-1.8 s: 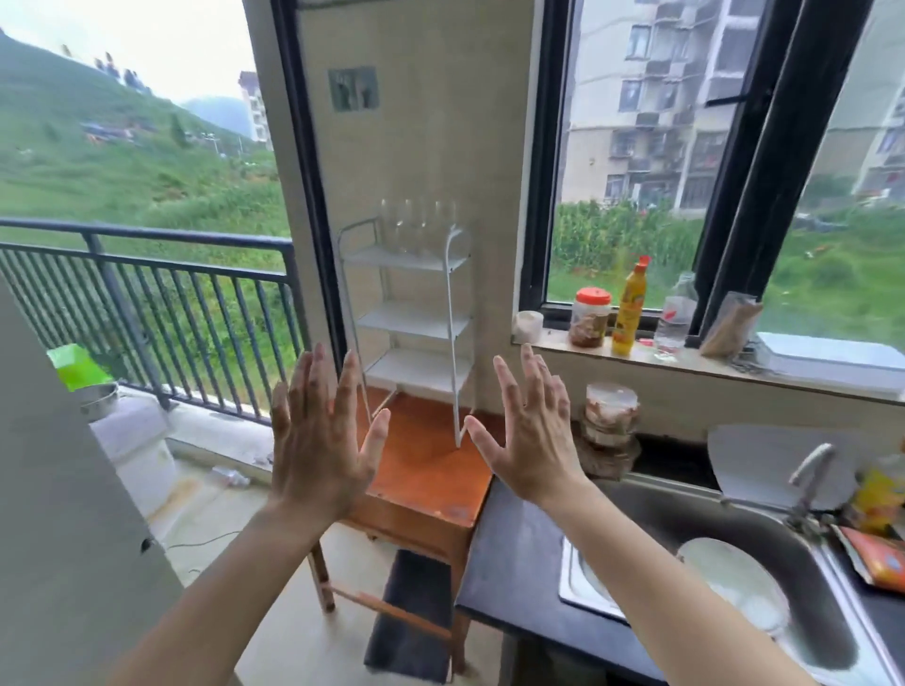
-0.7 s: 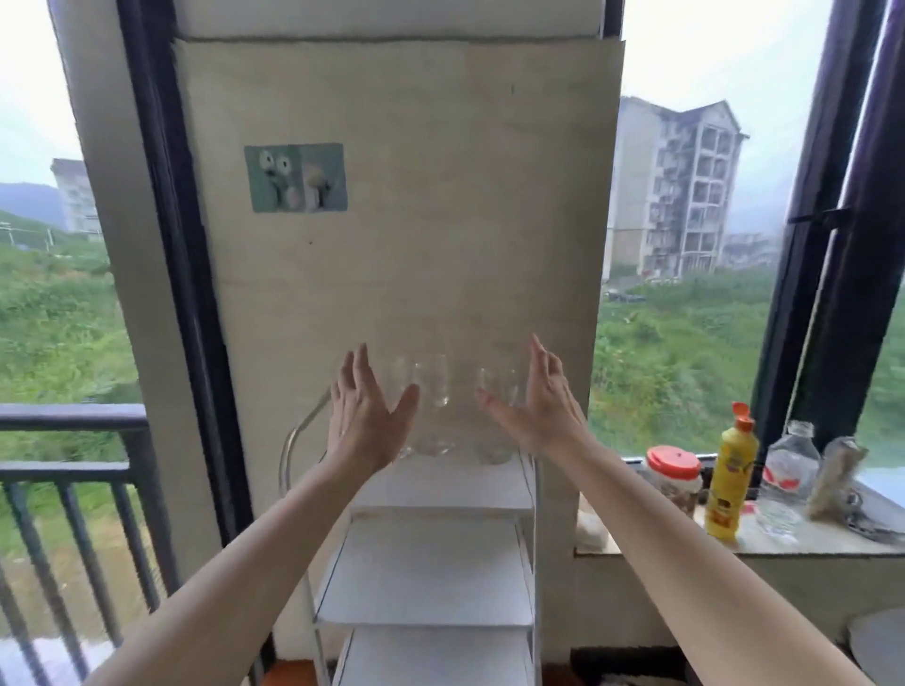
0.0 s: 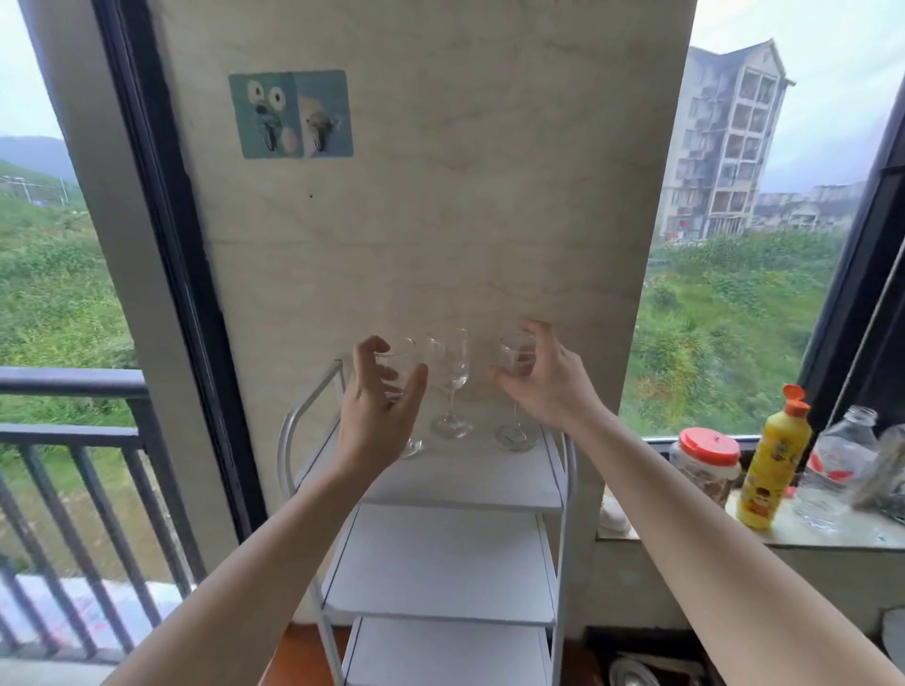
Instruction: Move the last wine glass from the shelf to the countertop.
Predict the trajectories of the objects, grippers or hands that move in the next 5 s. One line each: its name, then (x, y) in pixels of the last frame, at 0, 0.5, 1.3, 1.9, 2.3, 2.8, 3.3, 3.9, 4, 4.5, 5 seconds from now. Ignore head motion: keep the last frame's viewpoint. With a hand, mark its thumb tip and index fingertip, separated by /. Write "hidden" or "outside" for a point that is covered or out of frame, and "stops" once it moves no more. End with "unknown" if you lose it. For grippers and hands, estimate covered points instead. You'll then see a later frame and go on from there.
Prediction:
small clear wine glass: (402, 388) (332, 449) outside hidden hidden hidden hidden hidden hidden hidden hidden
slender clear wine glass: (516, 379) (496, 441) hidden hidden hidden hidden hidden hidden hidden hidden hidden
left hand: (423, 367)/(392, 349) (368, 436)/(326, 396) outside unknown
right hand: (486, 368)/(519, 322) (461, 416)/(505, 342) outside unknown

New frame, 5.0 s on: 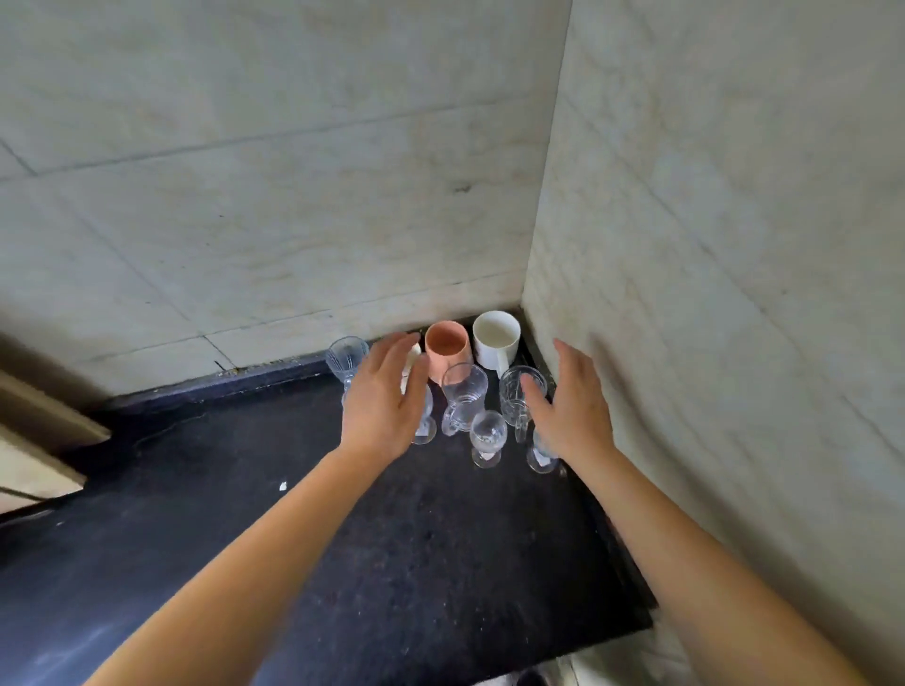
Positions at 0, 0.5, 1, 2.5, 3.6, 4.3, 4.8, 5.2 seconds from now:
left hand: (422, 357)/(417, 336) outside unknown
right hand: (527, 379)/(557, 343) (16, 555)/(32, 461) unknown

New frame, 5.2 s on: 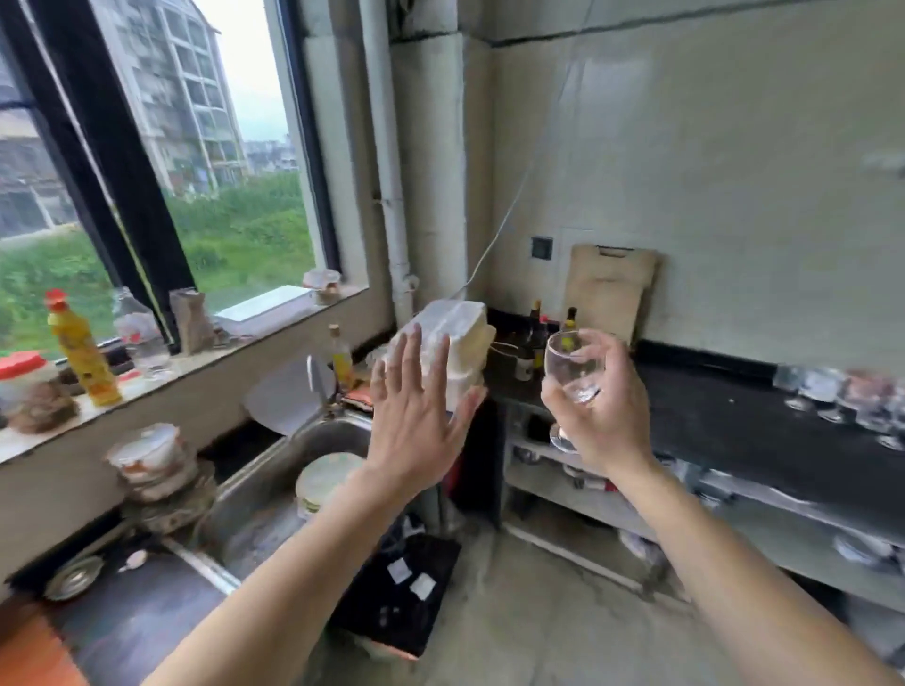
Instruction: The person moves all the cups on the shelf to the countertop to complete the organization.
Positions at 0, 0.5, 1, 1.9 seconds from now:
wide clear wine glass: (573, 379) (800, 363) outside (900, 388)
left hand: (472, 389)/(440, 336) (713, 357)/(690, 322) (858, 343)/(843, 317) (826, 417)/(814, 401)
right hand: (545, 378)/(574, 340) (770, 367)/(800, 342) outside (880, 394)/(896, 382)

